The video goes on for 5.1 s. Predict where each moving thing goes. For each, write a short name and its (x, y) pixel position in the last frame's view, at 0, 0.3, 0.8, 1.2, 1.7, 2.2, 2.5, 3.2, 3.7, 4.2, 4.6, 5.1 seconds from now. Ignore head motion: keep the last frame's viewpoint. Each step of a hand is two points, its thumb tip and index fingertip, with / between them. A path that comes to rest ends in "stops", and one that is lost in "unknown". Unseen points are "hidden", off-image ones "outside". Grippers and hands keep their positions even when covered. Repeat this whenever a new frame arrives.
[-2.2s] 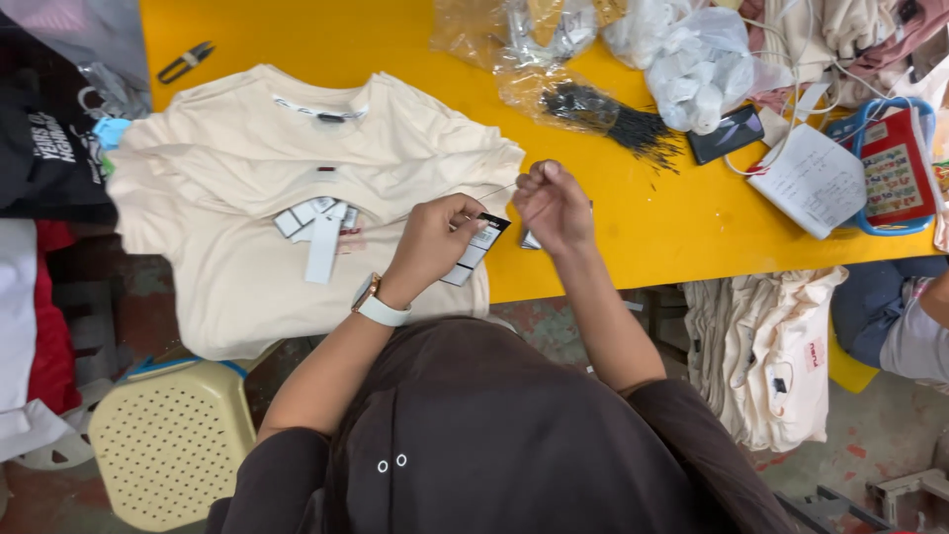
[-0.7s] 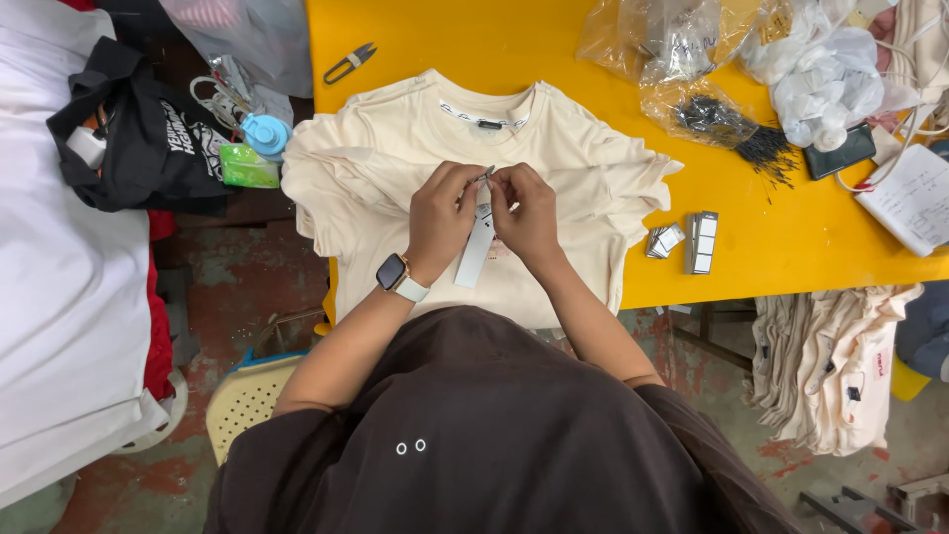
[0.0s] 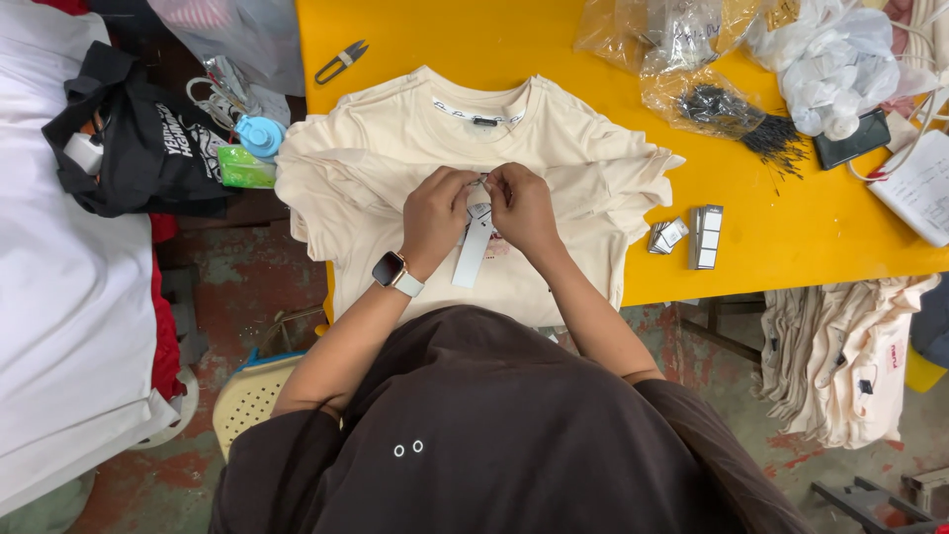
black and white hang tag: (479, 196) (472, 192) (479, 193) (480, 194) (480, 196) (471, 178) (467, 171) (467, 179) (459, 176) (474, 162) stops
left hand: (467, 183)/(478, 177) (464, 180)/(467, 167) (468, 182)/(473, 172) (469, 182)/(476, 172) (467, 188)/(479, 180) (491, 175)/(500, 177) (471, 139)/(467, 128) (487, 126)/(487, 127) (466, 125)/(472, 111) (467, 180)/(474, 182) (480, 184)/(476, 191) (475, 180)/(472, 185)
right hand: (491, 184)/(491, 187) (491, 181)/(491, 184) (490, 180)/(492, 184) (489, 180)/(490, 183) (485, 180)/(486, 177) (533, 122)/(530, 122) (509, 119)/(509, 110) (499, 130)/(498, 107) (502, 143)/(511, 112) (499, 129)/(492, 107) (472, 112)/(471, 105) (482, 94)/(479, 91)

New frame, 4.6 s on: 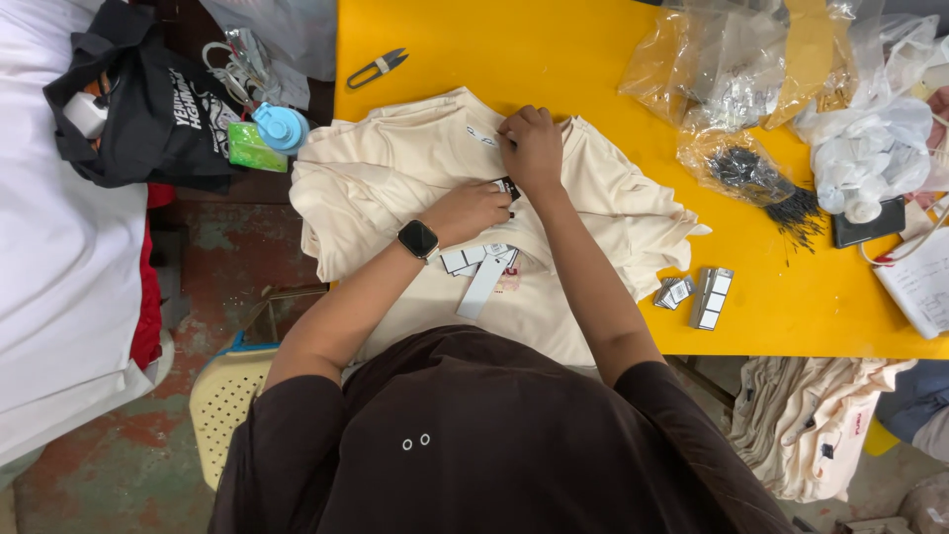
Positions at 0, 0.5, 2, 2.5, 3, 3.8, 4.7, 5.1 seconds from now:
black and white hang tag: (504, 193) (501, 187) (484, 206) (484, 206) (486, 216) (473, 267) stops
cream T-shirt: (477, 168) (477, 168) (477, 168) (477, 168) (477, 168) (511, 167) (496, 223) (496, 223)
left hand: (499, 215)/(494, 222) (496, 211)/(492, 216) (492, 160)/(503, 166) (489, 166)/(495, 166) (492, 171)/(499, 172) (453, 117)/(491, 76) (690, 320)/(690, 307) (686, 289)/(680, 263)
right hand: (503, 140)/(504, 133) (518, 127)/(516, 123) (513, 162)/(505, 163) (502, 164)/(495, 165) (493, 164)/(484, 156) (562, 152)/(561, 143) (834, 213)/(848, 216) (778, 250)/(796, 250)

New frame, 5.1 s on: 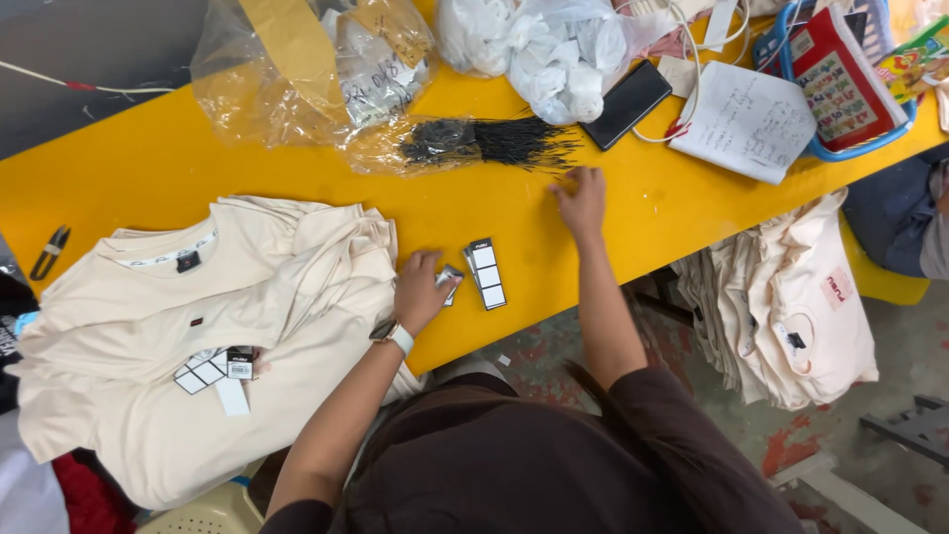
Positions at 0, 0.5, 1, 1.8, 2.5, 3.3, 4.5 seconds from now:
black and white hang tag: (486, 274) (486, 274) (486, 274) (486, 274) (486, 274) (490, 266) (137, 424)
small barcode tag: (449, 282) (449, 282) (449, 282) (449, 282) (456, 274) (442, 279) (133, 398)
thin black tag string: hidden hidden hidden (586, 167) hidden hidden (150, 359)
left hand: (457, 279)/(441, 255) (450, 271)/(444, 258) (450, 266)/(450, 255) (429, 277)/(428, 264) (457, 267)/(451, 254) (446, 271)/(441, 262) (151, 381)/(132, 370)
right hand: (552, 184)/(568, 175) (572, 180)/(576, 179) (584, 170)/(594, 161) (583, 171)/(590, 167) (494, 251)/(505, 231) (491, 240)/(499, 230) (155, 359)/(149, 358)

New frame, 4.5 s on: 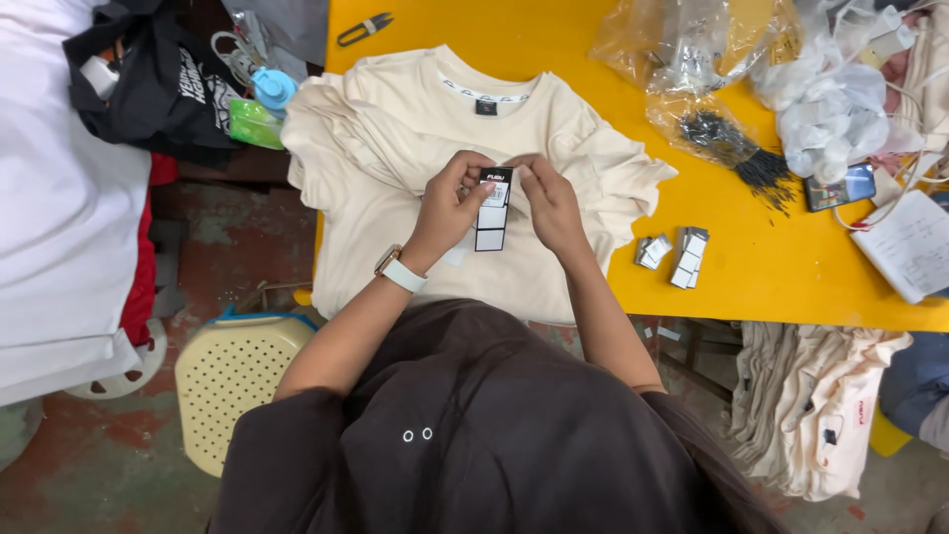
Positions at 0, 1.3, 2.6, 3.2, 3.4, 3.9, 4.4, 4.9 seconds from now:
black and white hang tag: (492, 211) (463, 176) (486, 176) (481, 223) (482, 224) (493, 200) (497, 203) (477, 177)
small barcode tag: (497, 187) (467, 153) hidden hidden hidden hidden hidden hidden
thin black tag string: (512, 163) (482, 147) (496, 172) (504, 186) (500, 184) (517, 175) (507, 177) (490, 174)
left hand: (489, 183)/(491, 164) (465, 153)/(467, 134) (479, 171)/(488, 155) (494, 187)/(496, 185) (494, 183)/(496, 182) (500, 173)/(504, 158) (500, 182)/(511, 173) (492, 181)/(490, 184)
right hand: (523, 165)/(505, 163) (480, 156)/(483, 156) (500, 175)/(495, 172) (511, 194)/(512, 197) (505, 188)/(505, 185) (522, 174)/(518, 180) (513, 176)/(512, 181) (501, 180)/(489, 178)

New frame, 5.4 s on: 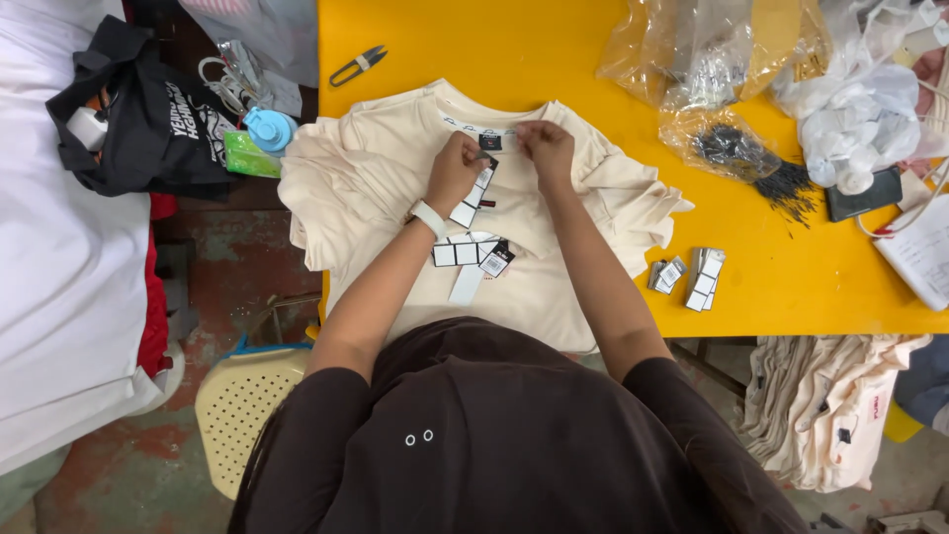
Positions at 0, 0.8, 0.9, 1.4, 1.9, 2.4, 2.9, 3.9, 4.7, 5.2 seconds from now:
thin black tag string: (504, 136) (506, 140) (505, 139) (507, 145) (509, 145) (498, 137) (486, 130) (486, 148) (486, 157) (478, 154)
left hand: (488, 162)/(476, 150) (496, 144)/(493, 147) (498, 144)/(494, 146) (501, 150)/(498, 146) (471, 198)/(478, 166) (488, 200)/(490, 199) (487, 149)/(487, 144) (484, 163)/(485, 160) (479, 167)/(483, 167) (474, 161)/(476, 161)
right hand: (518, 126)/(521, 127) (514, 146)/(512, 131) (512, 145)/(506, 131) (516, 160)/(520, 136) (518, 150)/(518, 138) (488, 148)/(491, 121) (479, 116)/(483, 109) (487, 144)/(479, 135) (482, 152)/(482, 154) (479, 150)/(478, 142)

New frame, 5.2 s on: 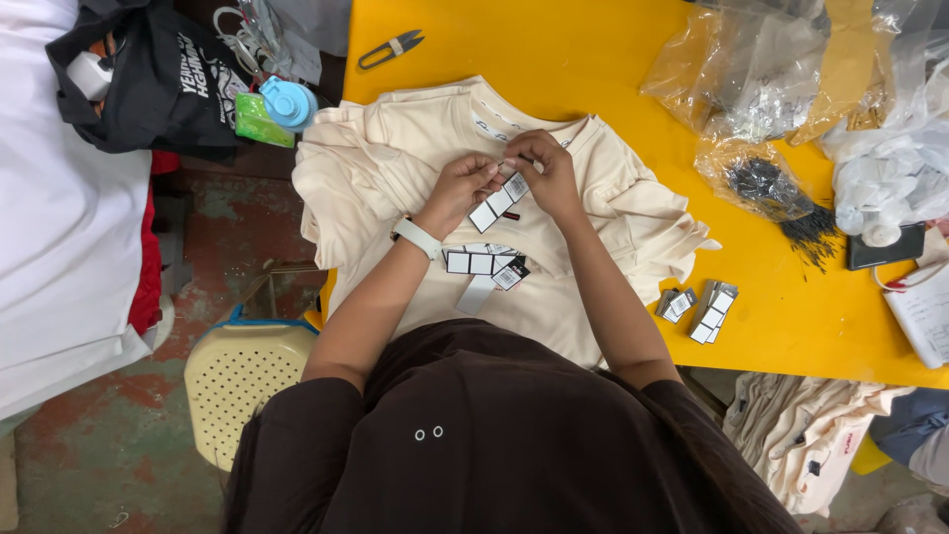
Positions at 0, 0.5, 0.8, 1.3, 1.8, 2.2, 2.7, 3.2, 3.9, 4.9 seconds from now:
black and white hang tag: (498, 202) (492, 206) (512, 190) (533, 287) (533, 287) (533, 287) (533, 287) (533, 287) (533, 287) hidden
black and white hang tag: hidden hidden hidden (717, 310) (717, 310) (717, 310) (717, 310) (716, 316) (710, 334) (611, 350)
small barcode tag: hidden hidden hidden (684, 327) (687, 320) (688, 316) (668, 352) (712, 356) (765, 353) (652, 371)
cream T-shirt: (501, 174) (501, 174) (524, 177) (512, 237) stops
thin black tag string: (504, 162) (501, 164) (507, 155) (487, 231) hidden hidden hidden hidden hidden hidden
left hand: (498, 167)/(501, 167) (491, 167)/(493, 167) (492, 180)/(492, 158) (438, 158)/(457, 151) (456, 281)/(474, 264) (584, 363)/(593, 358) (638, 336)/(635, 329) (676, 337)/(669, 331) (711, 322)/(717, 307) (610, 318)/(628, 295)
right hand: (507, 160)/(507, 151) (495, 162)/(495, 159) (585, 142)/(588, 112) (583, 270)/(577, 266) (680, 294)/(687, 289) (680, 299)/(696, 294) (727, 298)/(757, 285) (731, 300)/(747, 300) (799, 265)/(804, 266) (654, 326)/(667, 328)

